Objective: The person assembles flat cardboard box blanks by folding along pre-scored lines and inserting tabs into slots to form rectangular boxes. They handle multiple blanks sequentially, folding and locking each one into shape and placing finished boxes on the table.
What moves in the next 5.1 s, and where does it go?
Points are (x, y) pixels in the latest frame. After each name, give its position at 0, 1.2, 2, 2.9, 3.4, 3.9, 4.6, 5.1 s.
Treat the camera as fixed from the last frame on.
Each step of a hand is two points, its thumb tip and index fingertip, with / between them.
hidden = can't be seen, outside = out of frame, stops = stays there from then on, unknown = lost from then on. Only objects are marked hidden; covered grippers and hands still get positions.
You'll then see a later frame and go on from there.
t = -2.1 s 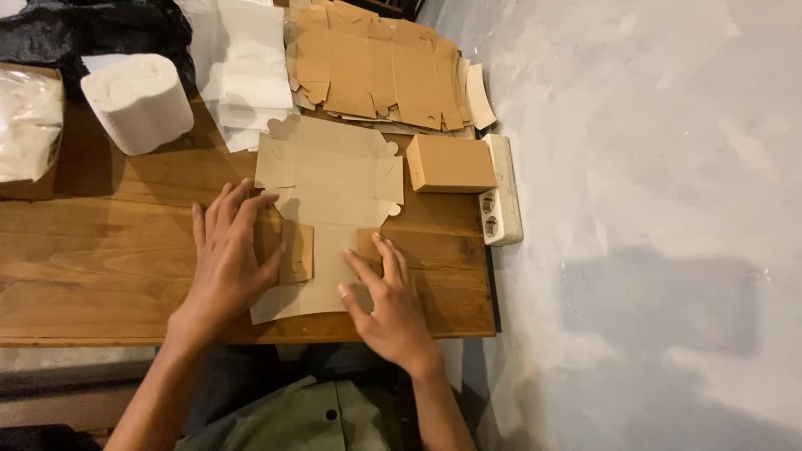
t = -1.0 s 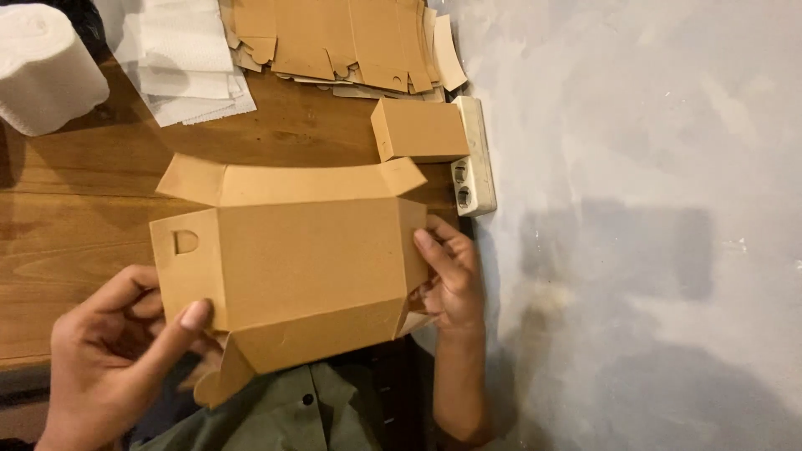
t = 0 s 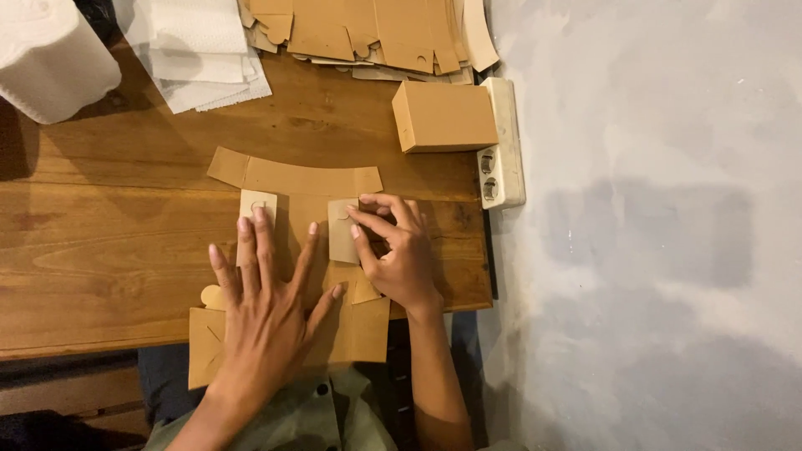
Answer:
flat brown cardboard box blank: (298, 271) (293, 257) (291, 225) (289, 224) (286, 228) stops
left hand: (343, 290)/(316, 222) (344, 276)/(333, 217) (340, 242)/(328, 180) (339, 237)/(325, 179) (335, 242)/(327, 182) (339, 244)/(330, 185) (338, 243)/(322, 178) (334, 248)/(323, 186)
right hand: (356, 227)/(346, 211) (349, 209)/(365, 200) (346, 199)/(353, 178) (334, 176)/(335, 139) (349, 207)/(354, 210) (342, 168)/(357, 174) (344, 172)/(353, 173) (345, 206)/(350, 193)

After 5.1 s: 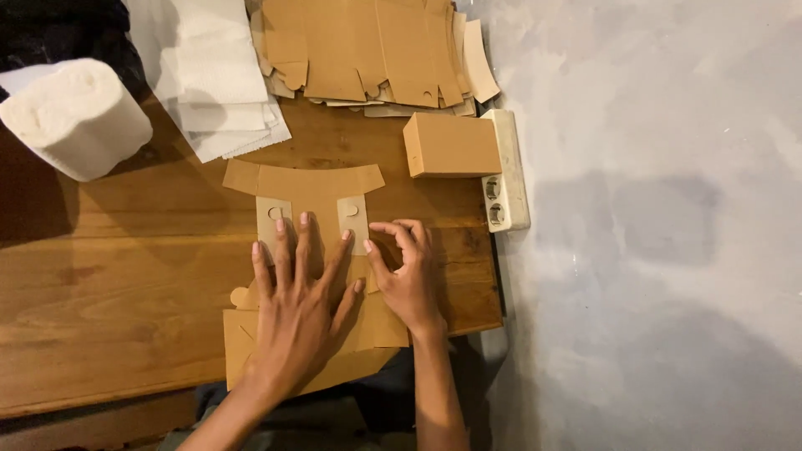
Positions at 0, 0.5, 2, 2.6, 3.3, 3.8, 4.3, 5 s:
left hand: (360, 285)/(349, 228) (365, 282)/(358, 229) (363, 280)/(352, 226) (364, 281)/(354, 225) (358, 282)/(340, 223) (292, 274)/(289, 239) (266, 260)/(247, 224) (255, 195)/(232, 201)
right hand: (367, 243)/(371, 230) (368, 192)/(380, 186) (367, 206)/(376, 197) (367, 216)/(380, 217) (369, 238)/(376, 224) (306, 290)/(296, 244) (303, 290)/(288, 250) (303, 289)/(289, 249)

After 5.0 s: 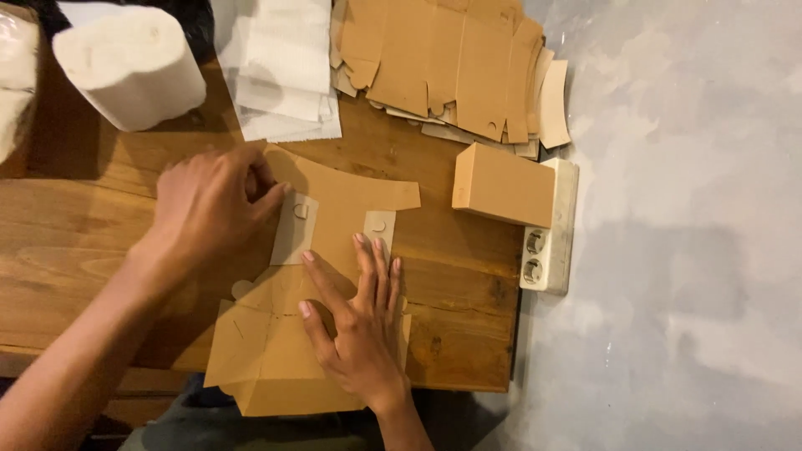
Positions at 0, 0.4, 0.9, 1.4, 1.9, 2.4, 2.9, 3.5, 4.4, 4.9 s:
left hand: (286, 188)/(262, 188) (277, 229)/(248, 221) (269, 251)/(247, 223) (283, 210)/(267, 199) (275, 246)/(262, 223) (269, 259)/(261, 239) (276, 241)/(267, 217) (278, 218)/(269, 196) (289, 202)/(269, 189) (278, 233)/(265, 216)
right hand: (306, 302)/(304, 256) (303, 302)/(302, 255) (304, 302)/(304, 255) (306, 303)/(306, 257) (388, 339)/(386, 337) unknown

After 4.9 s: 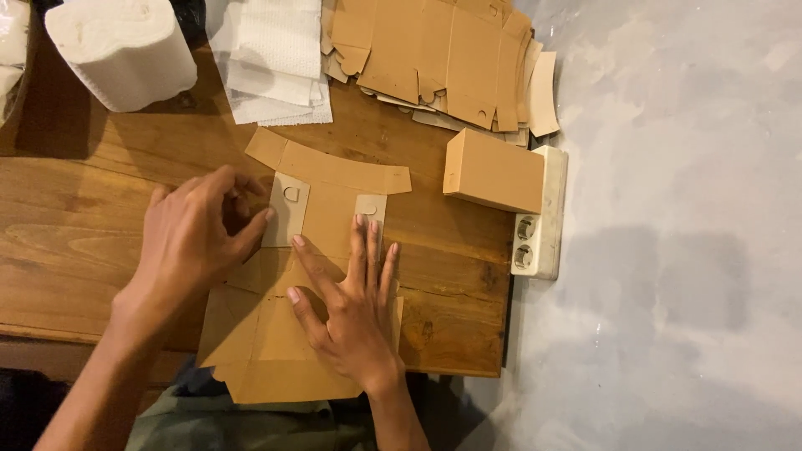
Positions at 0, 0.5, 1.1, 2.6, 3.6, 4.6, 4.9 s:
flat brown cardboard box blank: (313, 264) (311, 263) (310, 264) (310, 265) (324, 244) (307, 261) (307, 260)
left hand: (266, 218)/(253, 200) (263, 239)/(249, 212) (280, 191)/(260, 175) (278, 179)/(250, 162) (253, 238)/(240, 201) (296, 284)/(314, 263) (330, 250)/(342, 207)
right hand: (293, 289)/(295, 239) (292, 289)/(294, 237) (290, 289)/(292, 237) (290, 288)/(292, 238) (434, 238)/(442, 223) (374, 291)/(366, 282) (409, 256)/(403, 246)

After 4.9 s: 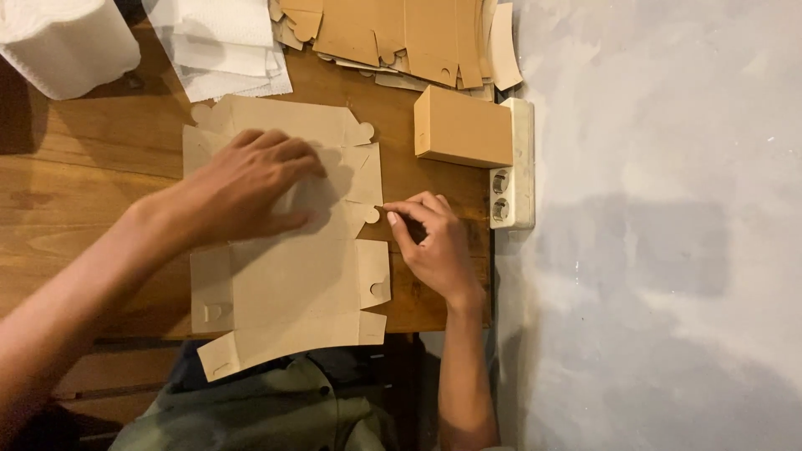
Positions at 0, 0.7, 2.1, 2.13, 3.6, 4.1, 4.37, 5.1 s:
left hand: (310, 221)/(317, 177) (327, 180)/(327, 166) (331, 217)/(330, 167) (331, 218)/(329, 167) (336, 217)/(333, 168) stops
right hand: (391, 217)/(384, 209) (377, 214)/(368, 212) (354, 218)/(352, 199) (354, 216)/(352, 199) (355, 231)/(347, 190) (346, 208)/(346, 190) (349, 212)/(347, 189) (353, 216)/(347, 188)

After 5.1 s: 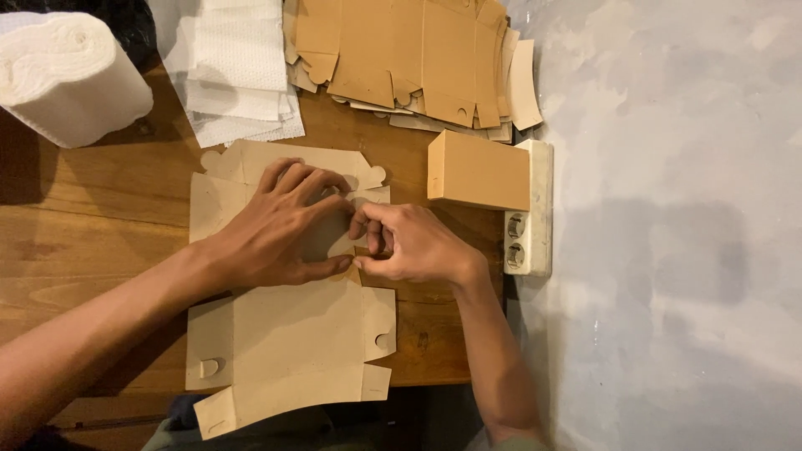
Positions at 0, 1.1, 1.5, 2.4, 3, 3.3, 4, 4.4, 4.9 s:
left hand: (343, 265)/(347, 213) (345, 266)/(346, 214) (344, 266)/(346, 213) (343, 266)/(348, 212) (342, 264)/(347, 214) (342, 264)/(348, 213) (278, 233)/(272, 217) (228, 288)/(214, 261) (228, 293)/(209, 266)
right hand: (361, 266)/(356, 235) (359, 287)/(356, 237) (357, 265)/(354, 236) (359, 284)/(354, 235) (357, 252)/(354, 233) (358, 267)/(353, 234) (356, 266)/(352, 244) (317, 251)/(304, 245) (293, 241)/(284, 192)

